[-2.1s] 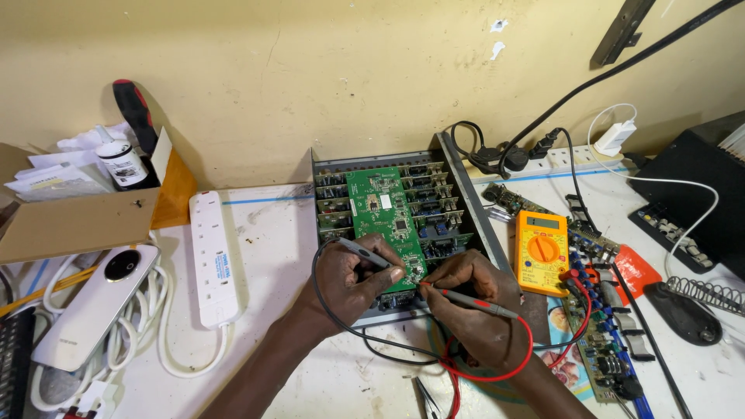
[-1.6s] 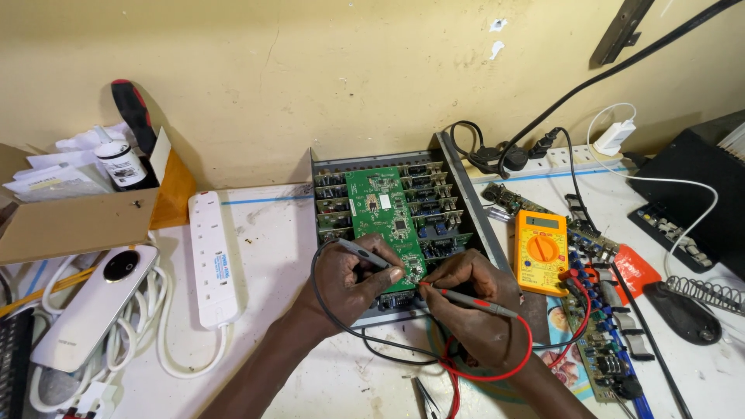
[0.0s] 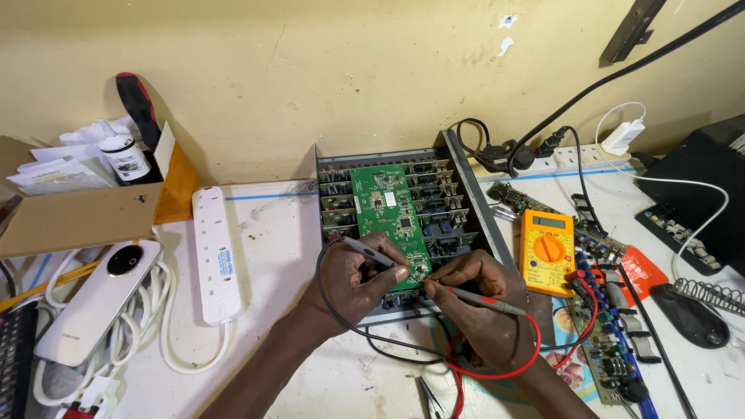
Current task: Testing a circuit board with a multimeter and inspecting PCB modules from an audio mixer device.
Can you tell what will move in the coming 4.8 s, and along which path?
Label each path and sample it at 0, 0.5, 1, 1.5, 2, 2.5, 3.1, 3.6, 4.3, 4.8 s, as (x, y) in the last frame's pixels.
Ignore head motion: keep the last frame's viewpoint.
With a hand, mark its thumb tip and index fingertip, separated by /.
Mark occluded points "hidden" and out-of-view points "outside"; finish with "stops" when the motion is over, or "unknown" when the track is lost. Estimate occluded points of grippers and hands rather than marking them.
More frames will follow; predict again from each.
grey and red multimeter probe with red lead: (483, 300) (484, 294) (487, 299) (484, 300) (484, 301) (489, 289) (450, 328) (453, 323) (454, 318) (455, 317)
right hand: (429, 282)/(445, 288) (429, 280)/(445, 286) (432, 283)/(447, 289) (429, 284)/(444, 292) (428, 284)/(444, 293) (441, 276)/(455, 268) (423, 298)/(430, 300) (425, 301)/(430, 301) stops

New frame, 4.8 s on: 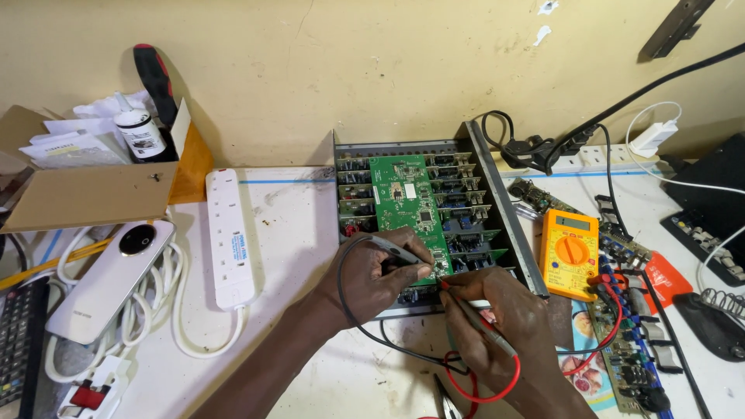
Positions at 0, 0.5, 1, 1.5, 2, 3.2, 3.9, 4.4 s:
grey multimeter probe with black lead: (399, 253) (399, 250) (393, 243) (398, 250) (403, 241) (429, 238) stops
left hand: (431, 265)/(427, 271) (430, 265)/(433, 266) (432, 262)/(433, 263) (433, 266)/(436, 267) (433, 257)/(431, 259) (449, 257)/(438, 263) stops

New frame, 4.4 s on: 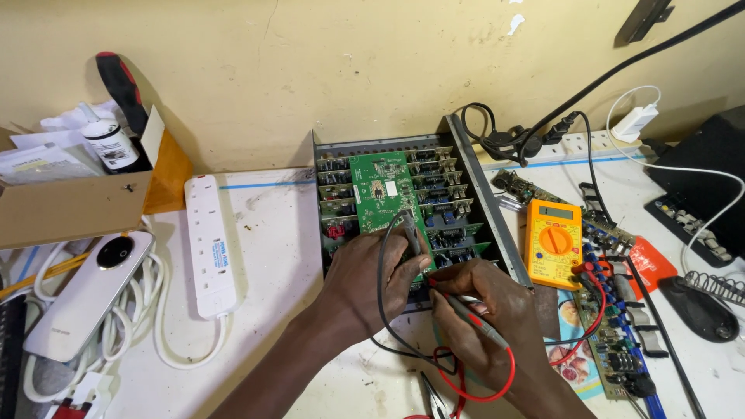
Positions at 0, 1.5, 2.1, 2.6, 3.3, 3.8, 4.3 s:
grey multimeter probe with black lead: (412, 236) (399, 235) (403, 236) (403, 238) (401, 236) stops
grey and red multimeter probe with red lead: (470, 315) (487, 301) stops
right hand: (442, 296)/(445, 300) (444, 289)/(457, 292) (444, 285)/(452, 289) (445, 285)/(453, 287) (442, 282)/(455, 285) (442, 283)/(452, 285) (445, 285)/(459, 288)

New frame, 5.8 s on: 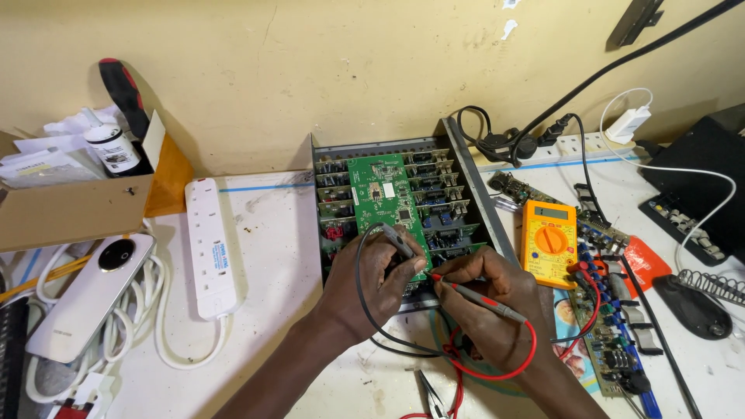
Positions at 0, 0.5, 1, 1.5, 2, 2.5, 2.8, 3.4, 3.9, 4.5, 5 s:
grey multimeter probe with black lead: (399, 243) (399, 242) (390, 242) (393, 246) (391, 251) (390, 250) (391, 250) (366, 257) (367, 255) (372, 257) (374, 255)
grey and red multimeter probe with red lead: (482, 300) (484, 302) (484, 301) (485, 301) (484, 302) (483, 302) (483, 303) (470, 310) (471, 310) (467, 316) (467, 318)
left hand: (423, 256)/(421, 264) (422, 257)/(422, 261) (418, 259)/(419, 265) (419, 263)/(420, 267) (421, 264)/(421, 271) (421, 265)/(420, 271) (422, 265)/(421, 270) (399, 270)/(402, 273) stops
right hand: (442, 286)/(452, 290) (442, 285)/(454, 291) (441, 288)/(452, 289) (439, 288)/(449, 292) (439, 289)/(449, 291) (438, 290)/(450, 293) (439, 290)/(451, 295) (427, 290)/(438, 296) (427, 292)/(439, 296) (425, 295)/(435, 302) (426, 296)/(438, 303)

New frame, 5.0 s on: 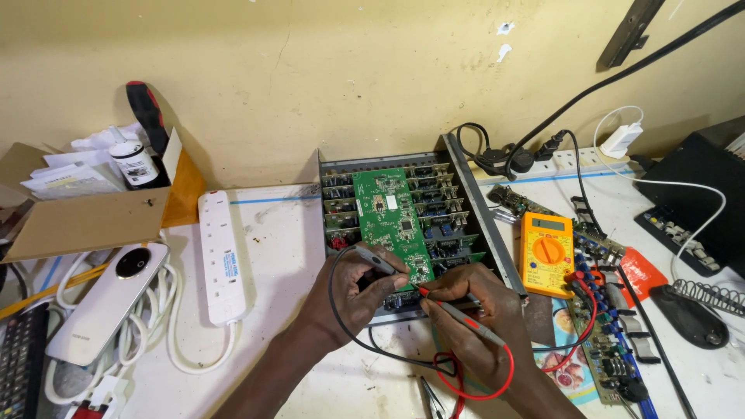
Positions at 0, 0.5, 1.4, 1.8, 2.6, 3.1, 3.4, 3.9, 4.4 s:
grey multimeter probe with black lead: (377, 261) (377, 261) (377, 261) (368, 259) (371, 261) (366, 264) stops

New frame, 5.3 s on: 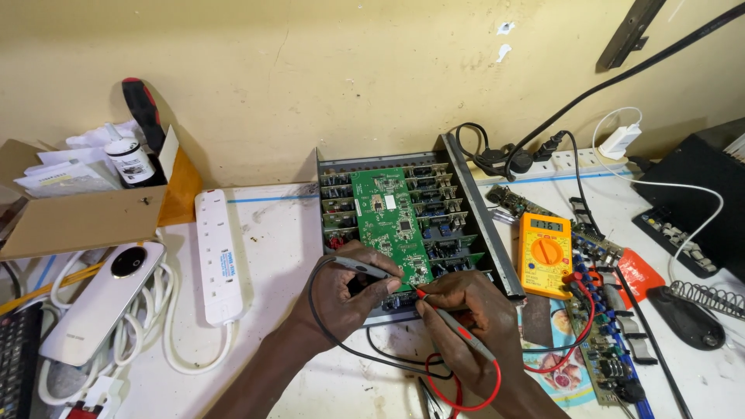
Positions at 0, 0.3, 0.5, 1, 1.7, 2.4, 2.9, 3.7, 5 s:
grey and red multimeter probe with red lead: (459, 328) (459, 329) (459, 330) (457, 331) (457, 330) (462, 316) (459, 300) (460, 280) (461, 282)
left hand: (399, 279)/(400, 278) (401, 280)/(400, 277) (402, 281)/(403, 278) (401, 281)/(403, 278) (404, 280)/(403, 278) (393, 262)/(398, 256) stops
right hand: (421, 302)/(431, 310) (423, 302)/(433, 312) (424, 301)/(432, 312) (422, 302)/(429, 310) (422, 303)/(428, 310) (423, 295)/(434, 293) (420, 277)/(428, 273) stops

